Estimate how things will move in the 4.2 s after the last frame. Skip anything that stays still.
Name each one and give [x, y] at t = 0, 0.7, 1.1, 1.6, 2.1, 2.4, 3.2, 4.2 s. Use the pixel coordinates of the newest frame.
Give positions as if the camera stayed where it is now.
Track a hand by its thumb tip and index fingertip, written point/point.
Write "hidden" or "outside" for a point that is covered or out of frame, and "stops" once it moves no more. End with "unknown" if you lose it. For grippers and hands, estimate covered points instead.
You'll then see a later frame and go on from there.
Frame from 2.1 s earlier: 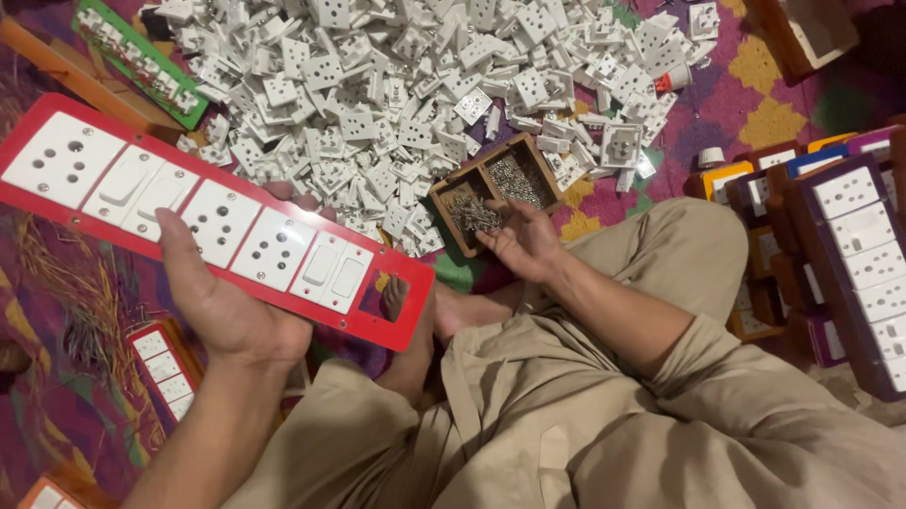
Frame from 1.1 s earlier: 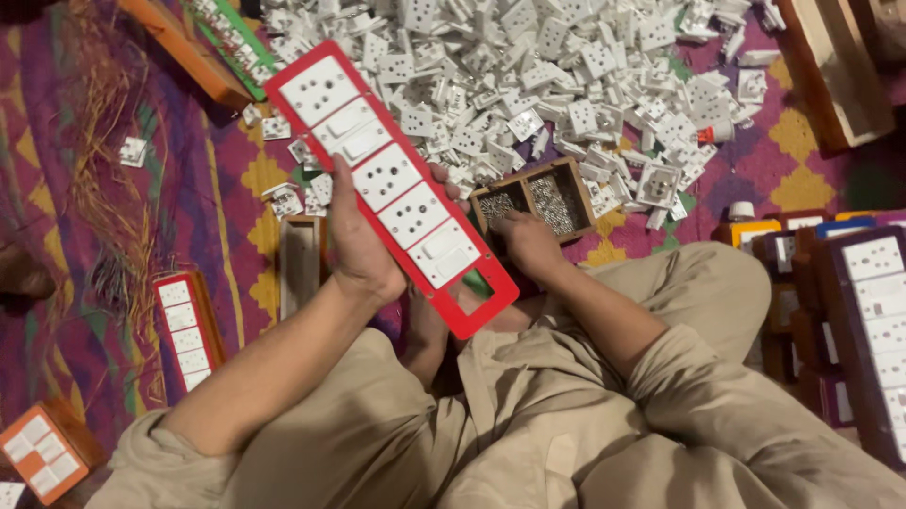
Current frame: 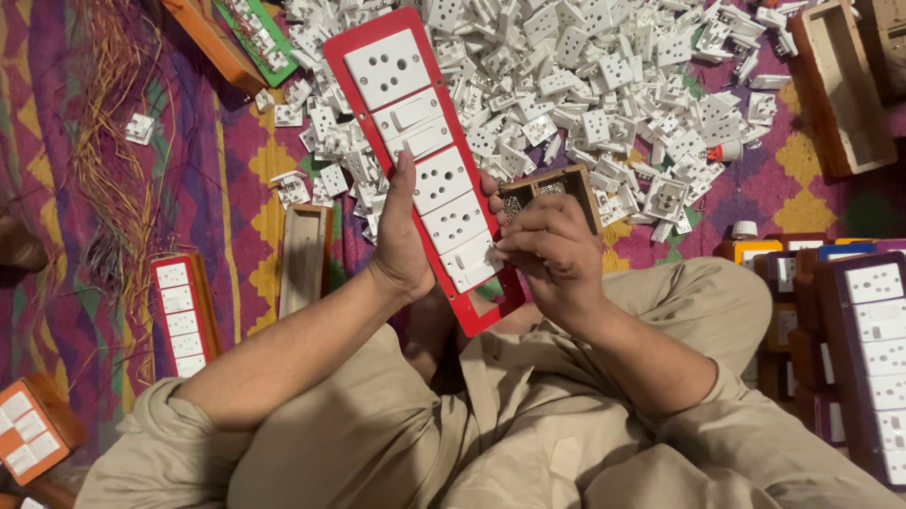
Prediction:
left hand: [394, 152]/[477, 173] [363, 152]/[464, 164] [370, 149]/[477, 174] [378, 143]/[479, 166] [371, 147]/[484, 164] [372, 148]/[485, 170] [361, 143]/[470, 146] [335, 140]/[432, 142]
right hand: [495, 252]/[503, 242] [499, 252]/[495, 228] [494, 266]/[494, 235] [490, 274]/[495, 234] [503, 275]/[503, 237] [500, 284]/[497, 243] [492, 282]/[493, 229] [498, 239]/[496, 226]

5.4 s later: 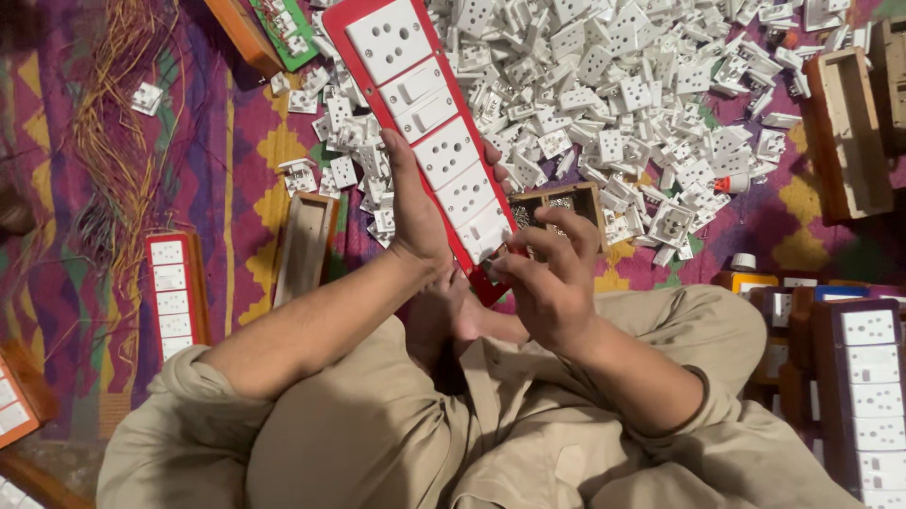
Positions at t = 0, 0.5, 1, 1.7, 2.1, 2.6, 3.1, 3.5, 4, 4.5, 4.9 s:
red switchboard panel with white sockets and switches: [440, 150] [438, 151] [425, 143] [421, 148] [458, 176] [457, 144] [428, 129] [438, 128] [455, 119] [444, 122] [458, 137]
left hand: [372, 137]/[470, 135] [367, 141]/[472, 135] [349, 135]/[462, 128] [346, 134]/[456, 132] [386, 134]/[487, 154] [388, 113]/[479, 119] [363, 127]/[467, 119] [382, 129]/[478, 124] [390, 113]/[484, 107] [376, 109]/[470, 100] [383, 104]/[472, 101]
right hand: [500, 264]/[506, 259] [476, 262]/[484, 251] [473, 276]/[485, 245] [530, 260]/[535, 240] [496, 252]/[503, 242] [548, 197]/[547, 190] [501, 236]/[504, 231] [476, 226]/[480, 218] [479, 222]/[475, 213] [506, 248]/[508, 213] [523, 229]/[525, 223]

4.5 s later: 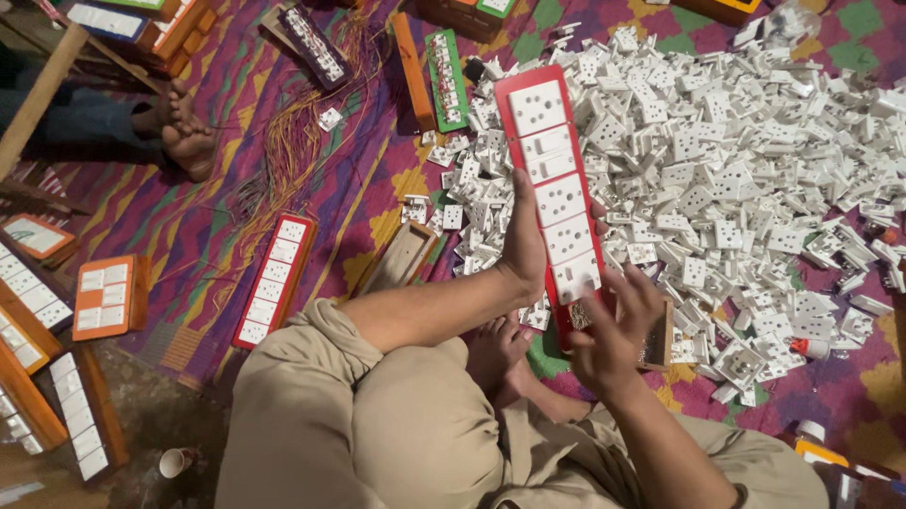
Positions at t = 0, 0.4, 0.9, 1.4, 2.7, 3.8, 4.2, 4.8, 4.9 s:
red switchboard panel with white sockets and switches: [559, 201] [563, 217] [562, 220] [548, 213] [545, 213] [564, 226] [569, 224] [566, 224] [560, 219]
left hand: [511, 174]/[585, 192] [514, 173]/[584, 195] [516, 175]/[587, 196] [498, 182]/[580, 207] [490, 182]/[581, 204] [516, 193]/[605, 237] [518, 190]/[607, 228] [514, 176]/[601, 212] [509, 173]/[594, 206]
right hand: [579, 320]/[591, 291] [584, 324]/[587, 320] [569, 328]/[571, 326] [623, 301]/[624, 289] [572, 344]/[597, 305] [577, 327]/[590, 319] [599, 330]/[595, 322] [592, 321]/[608, 300] [577, 332]/[602, 295]

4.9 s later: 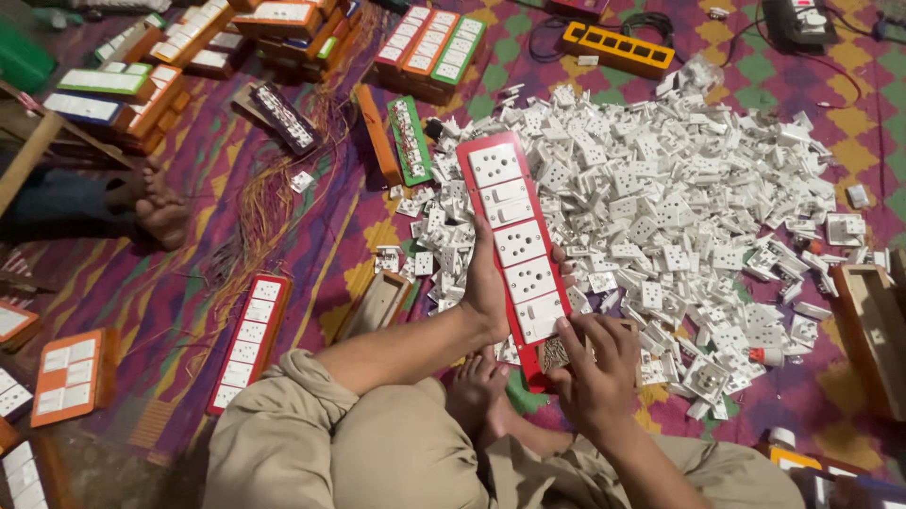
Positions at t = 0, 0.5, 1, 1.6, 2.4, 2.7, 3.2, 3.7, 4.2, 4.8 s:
red switchboard panel with white sockets and switches: [521, 256] [519, 263] [515, 262] [512, 283] [517, 277] [527, 271] [522, 258] [516, 253] [518, 262] [533, 267]
left hand: [470, 218]/[551, 242] [468, 218]/[550, 252] [465, 225]/[547, 256] [466, 235]/[534, 266] [471, 230]/[539, 260] [477, 223]/[552, 254] [470, 221]/[550, 243] [466, 224]/[547, 235] [469, 230]/[549, 253] [483, 240]/[567, 271]
right hand: [548, 361]/[566, 323] [541, 378]/[561, 324] [537, 390]/[554, 332] [552, 373]/[556, 359] [532, 375]/[540, 362] [532, 346]/[532, 342] [556, 351]/[560, 345] [595, 332]/[596, 327] [570, 345]/[569, 334] [551, 346]/[563, 335]

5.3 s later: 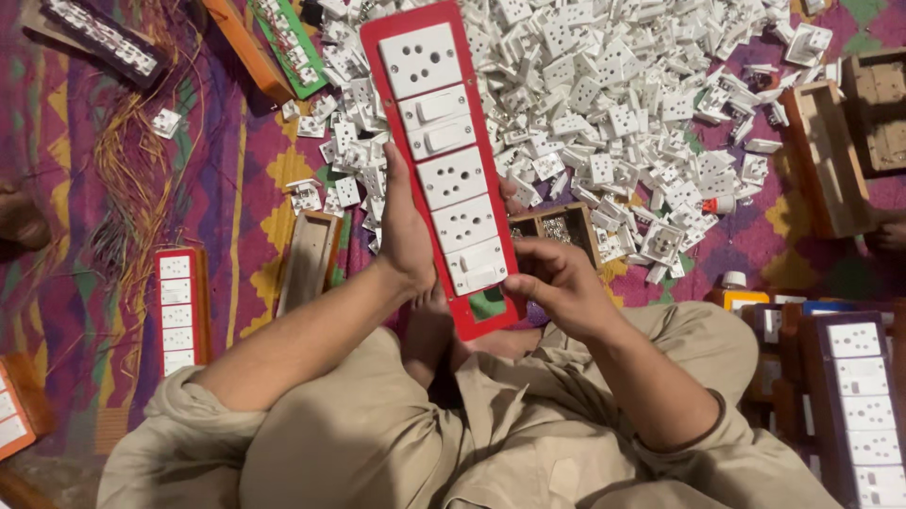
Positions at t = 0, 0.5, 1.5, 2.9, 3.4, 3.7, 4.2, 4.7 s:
red switchboard panel with white sockets and switches: [449, 177] [474, 140] [461, 67] [490, 99] [473, 91] [481, 87] [471, 106] [481, 111]
left hand: [383, 151]/[483, 158] [481, 178]/[474, 155] [465, 139]/[461, 115] [480, 165]/[473, 118] [467, 145]/[467, 113] [473, 152]/[474, 115] [462, 167]/[464, 123] [464, 171]/[475, 137]
right hand: [511, 275]/[501, 251] [495, 239]/[497, 209] [517, 248]/[530, 250] [539, 246]/[527, 231] [531, 253]/[527, 252] [529, 255]/[528, 255] [530, 244]/[533, 236] [531, 220]/[534, 214]

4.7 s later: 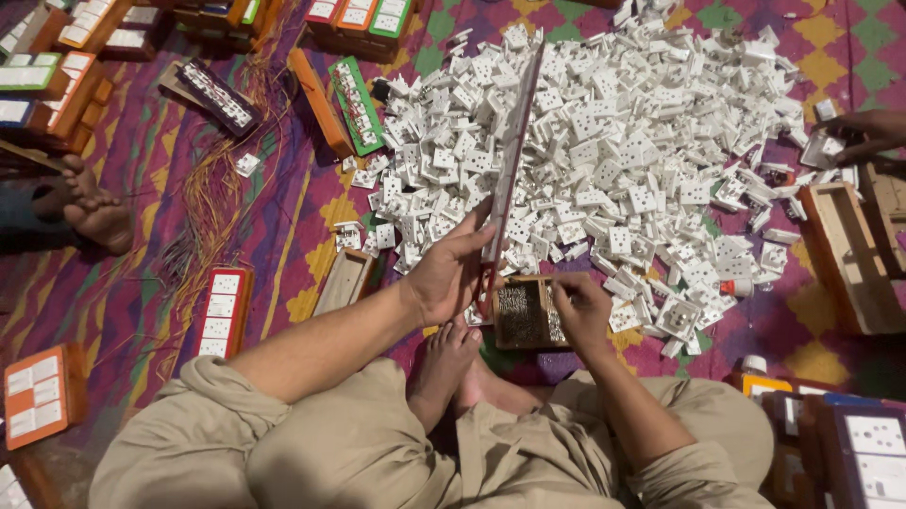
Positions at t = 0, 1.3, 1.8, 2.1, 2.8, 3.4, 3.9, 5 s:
red switchboard panel with white sockets and switches: [510, 177] [527, 184] [536, 182] [539, 190] [556, 192] [535, 193] [523, 190] [545, 180]
left hand: [489, 225]/[503, 199] [495, 237]/[516, 206] [501, 242]/[521, 210] [509, 245]/[528, 209] [519, 253]/[536, 208] [506, 254]/[523, 215] [494, 253]/[512, 214] [519, 245]/[535, 205]
right hand: [552, 283]/[554, 278] [517, 258]/[521, 248] [518, 256]/[525, 249] [523, 251]/[530, 249] [535, 262]/[540, 258] [531, 295]/[532, 262] [527, 296]/[529, 255] [533, 284]/[542, 255]

